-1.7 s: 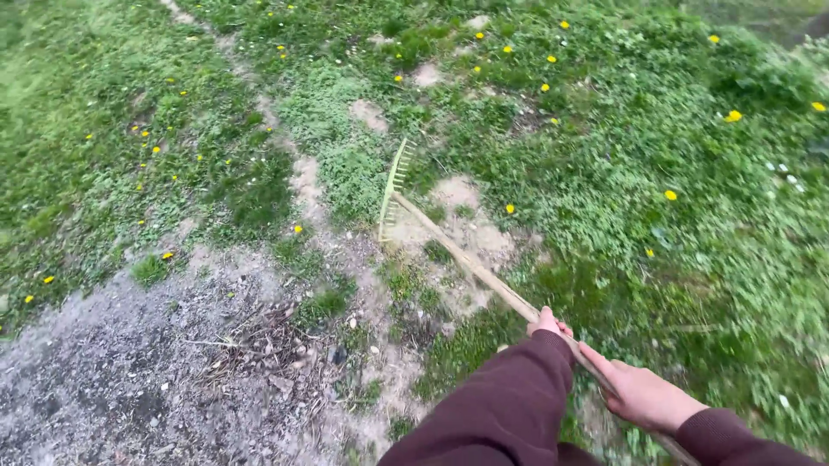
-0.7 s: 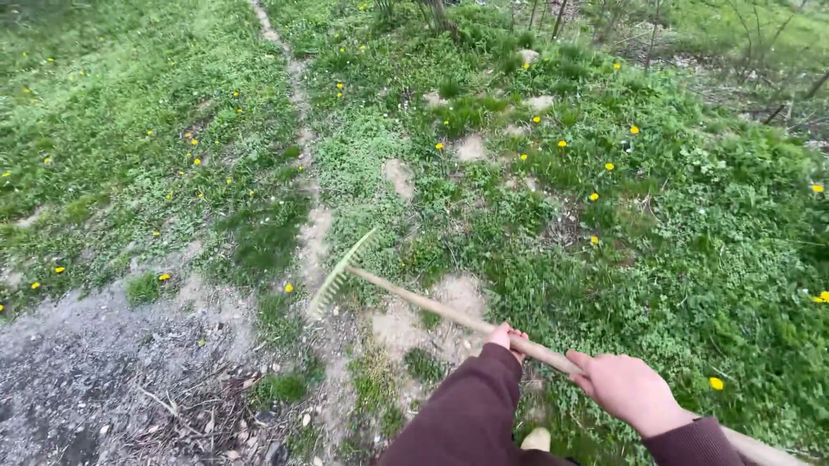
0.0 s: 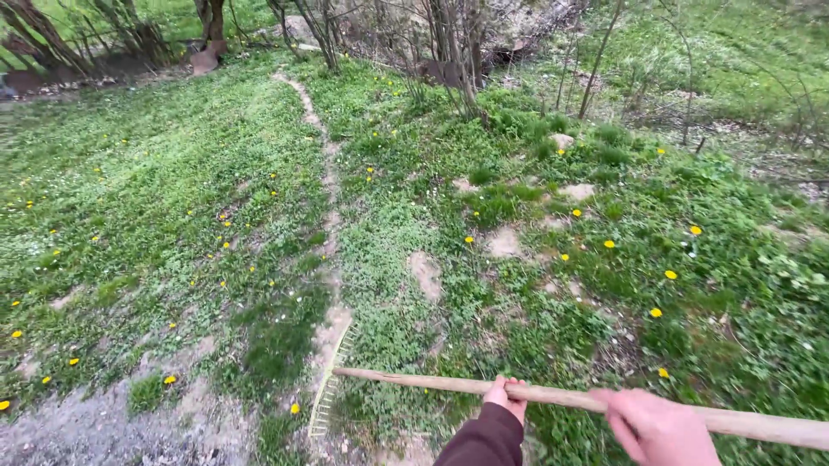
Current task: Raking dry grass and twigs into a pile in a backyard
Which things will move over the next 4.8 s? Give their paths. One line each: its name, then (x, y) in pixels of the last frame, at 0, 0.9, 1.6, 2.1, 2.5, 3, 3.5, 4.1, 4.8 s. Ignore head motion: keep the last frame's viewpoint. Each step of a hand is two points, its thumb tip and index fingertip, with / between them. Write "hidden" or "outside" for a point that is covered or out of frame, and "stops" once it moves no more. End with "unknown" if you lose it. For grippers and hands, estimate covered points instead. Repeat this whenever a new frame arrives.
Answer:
wooden-handled rake with green head: (473, 386) (521, 233) (574, 154) (589, 180) (586, 196) (607, 212) (720, 237) (726, 278) (602, 338)
left hand: (499, 377)/(504, 377) (534, 249)/(537, 251) (588, 187)/(581, 187) (605, 212)/(591, 215) (600, 238)/(598, 244) (632, 263)/(627, 263) (724, 289)/(718, 294) (698, 324)/(693, 326) (595, 393)/(587, 390)
right hand: (614, 412)/(594, 395) (625, 201)/(630, 220) (601, 149)/(590, 162) (592, 166)/(582, 175) (589, 176)/(577, 189) (631, 217)/(609, 227) (710, 231)/(681, 237) (720, 253)/(700, 258) (551, 323)/(533, 323)

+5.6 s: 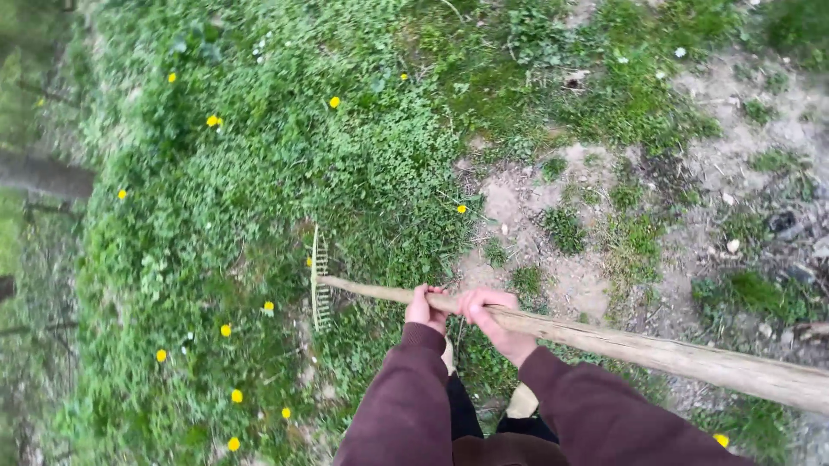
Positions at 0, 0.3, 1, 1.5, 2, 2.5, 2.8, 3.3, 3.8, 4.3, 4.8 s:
wooden-handled rake with green head: (405, 296) (374, 278) (574, 267) outside (795, 303) (759, 187) outside outside outside outside outside
left hand: (428, 282)/(427, 291) (396, 275)/(398, 279) (571, 256)/(584, 264) outside (752, 292)/(750, 302) (691, 208)/(691, 222) (735, 204)/(737, 217) outside outside outside outside
right hand: (467, 303)/(471, 325) (414, 270)/(418, 291) (775, 302)/(763, 338) outside outside outside outside outside outside outside outside

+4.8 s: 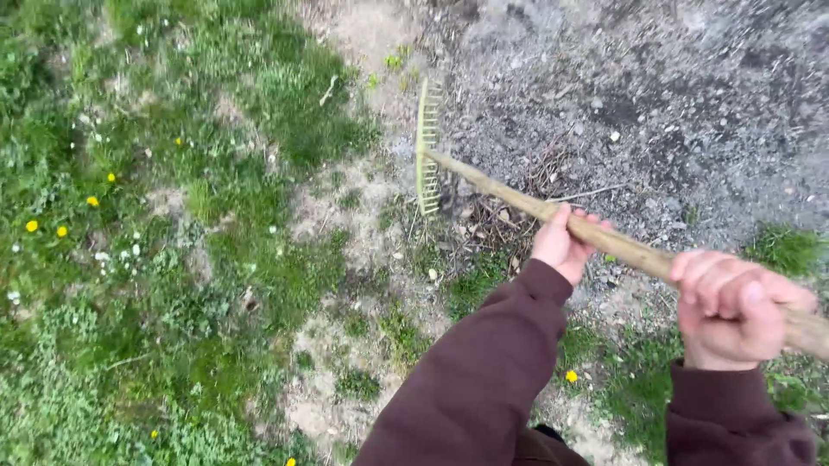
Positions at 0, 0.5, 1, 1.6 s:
wooden-handled rake with green head: (534, 208) (500, 228) (589, 196) (670, 222)
left hand: (565, 201)/(577, 213) (528, 219)/(533, 224) (613, 207)/(617, 205) (694, 230)/(699, 239)
right hand: (734, 287)/(725, 324) (691, 269)/(684, 308) outside/(796, 327) outside

